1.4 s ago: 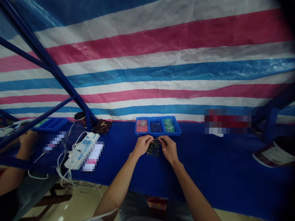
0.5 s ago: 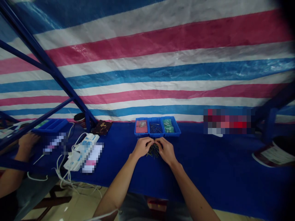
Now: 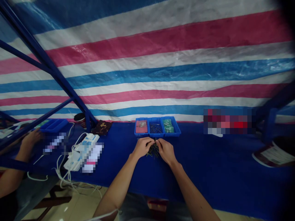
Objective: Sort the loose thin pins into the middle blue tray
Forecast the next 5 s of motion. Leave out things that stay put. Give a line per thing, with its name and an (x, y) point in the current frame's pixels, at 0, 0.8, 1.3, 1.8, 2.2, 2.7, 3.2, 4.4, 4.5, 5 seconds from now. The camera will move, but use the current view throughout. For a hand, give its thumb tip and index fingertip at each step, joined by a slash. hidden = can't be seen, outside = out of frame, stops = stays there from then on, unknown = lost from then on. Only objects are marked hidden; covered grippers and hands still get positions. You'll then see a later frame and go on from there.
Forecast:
thin dark pin: (155, 141) (155, 141) (155, 141) (154, 140) (155, 140) (155, 140) (155, 140) (158, 129) (158, 125) hidden
left hand: (154, 142)/(156, 144) (153, 141)/(154, 143) (154, 141)/(155, 143) (153, 140)/(154, 142) (153, 140)/(154, 142) (152, 140)/(154, 143) (152, 140)/(154, 143) (150, 137)/(151, 139) stops
right hand: (157, 141)/(157, 146) (157, 141)/(154, 143) (158, 140)/(158, 147) (157, 141)/(155, 141) (158, 140)/(156, 143) (158, 140)/(157, 143) (158, 140)/(156, 141) (162, 130)/(160, 129) (160, 129)/(159, 127) (159, 143)/(159, 144)

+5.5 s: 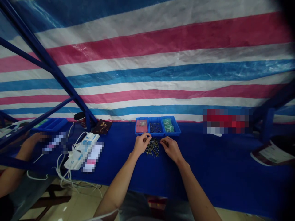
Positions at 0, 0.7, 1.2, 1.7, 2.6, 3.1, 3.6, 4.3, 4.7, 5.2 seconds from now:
left hand: (151, 137)/(151, 137) (154, 141)/(156, 138) (154, 141)/(155, 142) stops

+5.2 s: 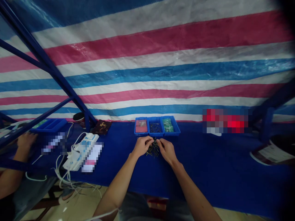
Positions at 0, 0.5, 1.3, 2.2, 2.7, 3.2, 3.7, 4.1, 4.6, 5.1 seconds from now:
right hand: (158, 140)/(159, 147) (157, 141)/(155, 142) (158, 141)/(157, 142) (159, 139)/(160, 145) (157, 141)/(155, 141) stops

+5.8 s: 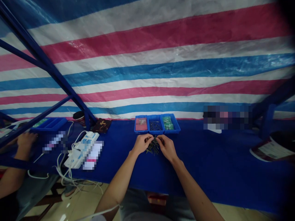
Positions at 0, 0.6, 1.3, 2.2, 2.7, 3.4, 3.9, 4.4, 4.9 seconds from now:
thin dark pin: (155, 138) (155, 137) (160, 130) hidden hidden hidden hidden hidden hidden
thin dark pin: hidden hidden hidden (155, 146) (154, 138) stops
left hand: (153, 138)/(154, 139) (153, 138)/(154, 139) (150, 135)/(151, 136) (150, 135)/(144, 142) (150, 135)/(151, 139) (153, 138)/(154, 139) stops
right hand: (158, 139)/(156, 139) (157, 137)/(156, 140) (163, 131)/(162, 131) (158, 146)/(159, 147) (157, 138)/(156, 139) (156, 140)/(155, 138) (156, 139)/(154, 139) (157, 139)/(154, 140) (156, 139)/(155, 137)

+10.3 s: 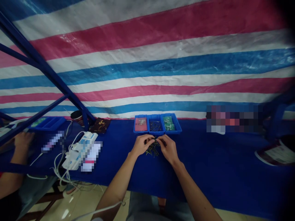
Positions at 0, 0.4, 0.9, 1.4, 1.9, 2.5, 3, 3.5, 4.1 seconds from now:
thin dark pin: (155, 139) (154, 140) (155, 140) (154, 139) (155, 139) (155, 139) (159, 123) hidden hidden
right hand: (158, 139)/(157, 141) (157, 140)/(154, 140) (158, 139)/(157, 142) (157, 140)/(156, 138) (158, 139)/(156, 142) (159, 138)/(159, 144) (163, 127)/(162, 124) (158, 142)/(158, 143) (158, 143)/(158, 143)

